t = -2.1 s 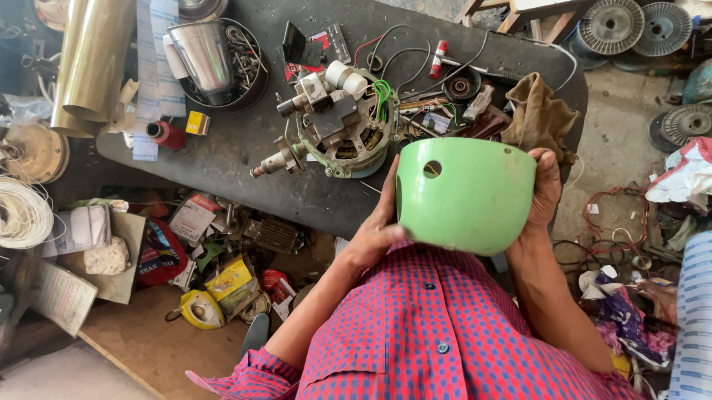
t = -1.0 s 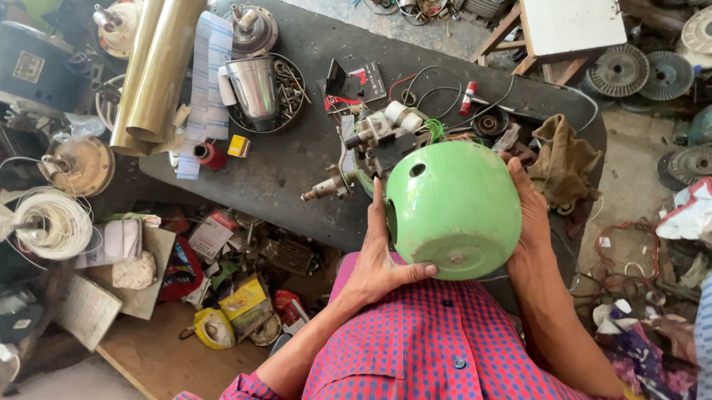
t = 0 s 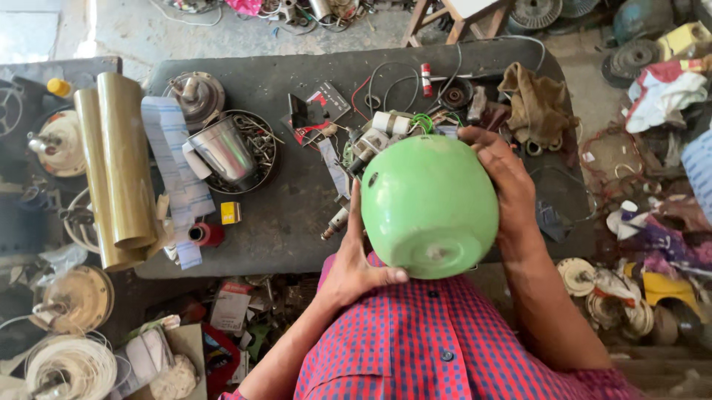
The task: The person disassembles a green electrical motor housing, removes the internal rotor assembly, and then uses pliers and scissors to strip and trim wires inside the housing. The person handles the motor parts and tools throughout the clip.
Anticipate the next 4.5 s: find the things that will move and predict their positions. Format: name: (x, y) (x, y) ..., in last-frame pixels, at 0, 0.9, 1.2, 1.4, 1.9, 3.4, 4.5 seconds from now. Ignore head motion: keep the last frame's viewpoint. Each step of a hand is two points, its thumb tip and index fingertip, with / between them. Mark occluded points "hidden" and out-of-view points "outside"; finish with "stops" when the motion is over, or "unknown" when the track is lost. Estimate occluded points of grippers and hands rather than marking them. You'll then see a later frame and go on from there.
green motor housing cover: (429, 206) (398, 174) (392, 173) (393, 170) (291, 173) (301, 188) (302, 209)
dark power cord with red and green wire ends: (556, 173) (556, 173) (556, 173) (556, 173) (556, 173) (550, 133) (552, 246)
left hand: (410, 281)/(352, 180) (330, 220)/(366, 189) (329, 209)/(370, 184) (331, 209)/(369, 186) (286, 190)/(313, 176) (341, 200)/(357, 178) (361, 198)/(370, 169)
right hand: (487, 152)/(465, 136) (474, 130)/(436, 100) (462, 127)/(427, 103) (463, 130)/(434, 100) (565, 172)/(573, 154) (553, 151)/(550, 146) (583, 225)/(589, 233)

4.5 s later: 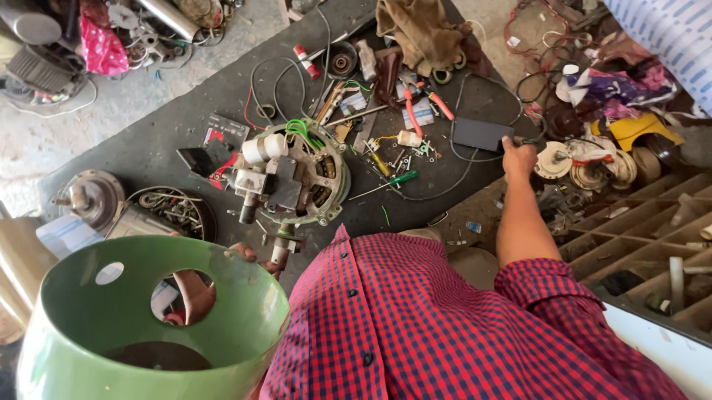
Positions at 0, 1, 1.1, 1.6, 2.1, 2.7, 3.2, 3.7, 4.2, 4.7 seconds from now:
green motor housing cover: (158, 322) (151, 357) (152, 364) (170, 373) (217, 320) (215, 326) (227, 335) (297, 298) (373, 216) (384, 155)
dark power cord with red and green wire ends: (489, 159) (443, 160) (436, 168) (418, 189) (320, 195) (238, 314) (234, 340) (303, 265) (345, 168) (358, 109)
black smartphone: (482, 136) (397, 174) (377, 183) (320, 206) (262, 233) stops
left hand: (219, 271)/(224, 230) (219, 298)/(212, 250) (220, 301)/(213, 254) (223, 323)/(210, 273) (228, 331)/(216, 273) (214, 322)/(206, 254) (219, 318)/(209, 247) (283, 312)/(248, 236) (378, 243)/(334, 203) (371, 194)/(318, 158)
right hand: (504, 128)/(514, 131) (428, 175)/(431, 168) (405, 179)/(406, 173) (333, 202)/(331, 203) (358, 201)/(343, 187) (309, 292)/(273, 279) (296, 364)/(270, 301) (351, 279)/(321, 229) (416, 168)/(358, 146) (407, 111)/(367, 102)

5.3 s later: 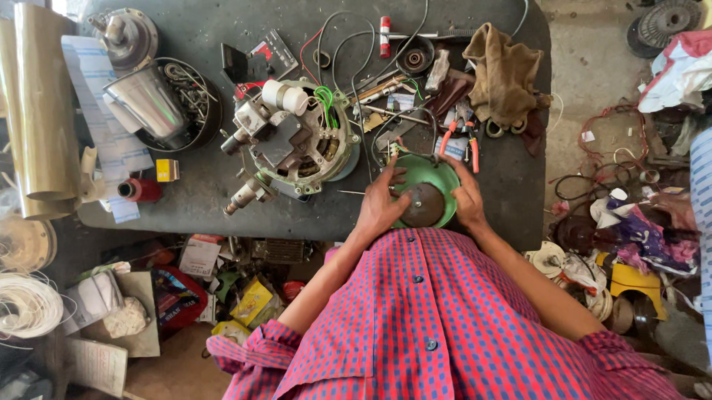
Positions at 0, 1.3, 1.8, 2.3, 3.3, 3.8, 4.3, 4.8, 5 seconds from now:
dark power cord with red and green wire ends: (429, 122) (429, 173) (432, 175) (446, 187) (454, 168) (455, 169) (453, 172) (448, 176) (445, 175)
orange-handled pliers: (461, 136) (461, 136) (461, 136) (461, 136) (474, 142) (451, 159) stops
green-handled scissors: (504, 128) (504, 128) (504, 128) (504, 128) (504, 128) (504, 138) (504, 147) (508, 198) (501, 216)
left hand: (408, 194)/(393, 155) (430, 177)/(440, 155) (432, 177)/(435, 139) (443, 193)/(461, 170) (432, 175)/(444, 166) (426, 168)/(437, 161) (420, 178)/(430, 145) (420, 175)/(435, 168) (426, 181)/(439, 172)
right hand: (455, 190)/(444, 158) (454, 166)/(457, 145) (460, 170)/(466, 161) (468, 164)/(475, 154) (475, 158)/(482, 150) (482, 150)/(484, 142) (504, 154)/(513, 134) (510, 227)/(528, 198) (496, 233)/(503, 216)

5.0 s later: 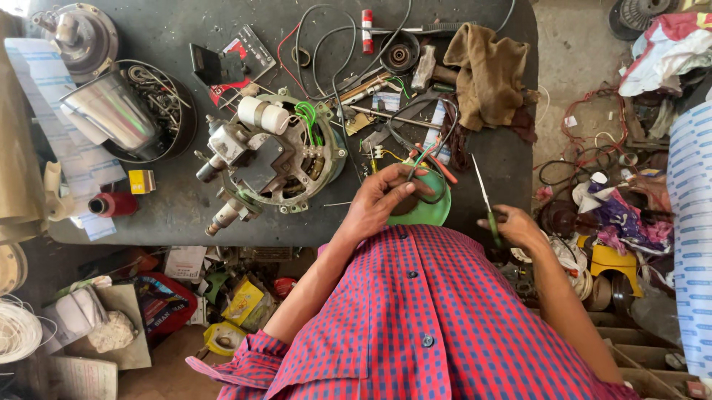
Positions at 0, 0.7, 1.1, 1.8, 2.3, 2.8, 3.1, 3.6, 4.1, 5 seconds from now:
dark power cord with red and green wire ends: (432, 178) (424, 168) (425, 169) (420, 166) (426, 167) (431, 163) (437, 165) (438, 166) (438, 166) (450, 184)
green-handled scissors: (488, 209) (457, 202) (451, 195) (454, 189) (453, 195) (451, 193) (450, 192) (453, 194) (451, 195) (493, 179)
left hand: (413, 184)/(425, 174) (417, 184)/(429, 170) (417, 184)/(424, 174) (411, 179)/(415, 170) (416, 182)/(424, 175) (416, 184)/(429, 183) (418, 185)/(431, 182) (416, 183)/(429, 181) (419, 188)/(436, 190) (408, 189)/(423, 189)
right hand: (484, 224)/(491, 207) (451, 241)/(450, 194) (440, 231)/(446, 175) (460, 207)/(455, 179) (458, 215)/(449, 185) (456, 215)/(449, 183) (449, 214)/(445, 183) (461, 205)/(445, 182) (454, 222)/(447, 183) (478, 202)/(501, 182)

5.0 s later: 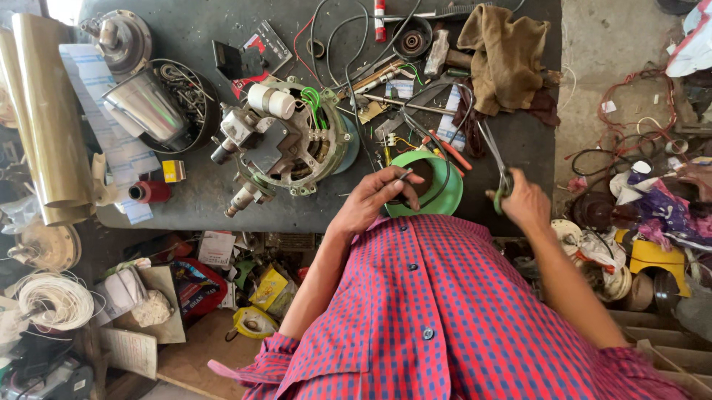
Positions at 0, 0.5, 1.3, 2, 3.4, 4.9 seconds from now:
dark power cord with red and green wire ends: (444, 176) (440, 189) (419, 174) (417, 188) (422, 184) (425, 184)
orange-handled pliers: (441, 146) (440, 151) (476, 196) (457, 236) (415, 233) (406, 238)
green-handled scissors: (500, 169) (479, 188) stops
left hand: (401, 183)/(417, 182) (402, 189)/(413, 187) (382, 183)/(404, 174) (389, 190)/(404, 197) (395, 219)/(402, 224) (406, 228)/(403, 218)
right hand: (486, 194)/(511, 171) (452, 169)/(448, 145) (491, 220)/(497, 206) (464, 254)/(466, 223) (491, 227)/(469, 205) (452, 243)/(450, 228)

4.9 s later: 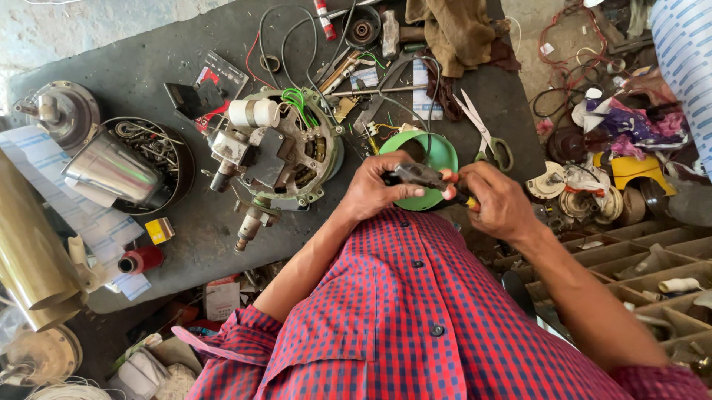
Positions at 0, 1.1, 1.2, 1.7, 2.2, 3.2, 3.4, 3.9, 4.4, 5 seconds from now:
dark power cord with red and green wire ends: (428, 144) (423, 134) (417, 129) (421, 145) (421, 146) (423, 147) (423, 147) (426, 146) stops
orange-handled pliers: (439, 182) (437, 179) (443, 175) (475, 169) (460, 174) (457, 174) (456, 173) (452, 178) (448, 176) (445, 174)
left hand: (423, 192)/(416, 184) (425, 168)/(404, 180) (424, 168)/(402, 178) (424, 182)/(423, 179) (419, 192)/(422, 188) (422, 199)/(425, 191) (428, 202)/(434, 182) (427, 202)/(434, 186) (426, 200)/(431, 187) (422, 195)/(428, 187)
right hand: (469, 196)/(464, 181) (452, 211)/(444, 192) (443, 208)/(435, 198) (490, 195)/(484, 178) (501, 172)/(478, 168) (505, 179)/(478, 163) (504, 180)/(477, 161) (497, 183)/(466, 169) (497, 183)/(466, 169) (485, 180)/(462, 168)

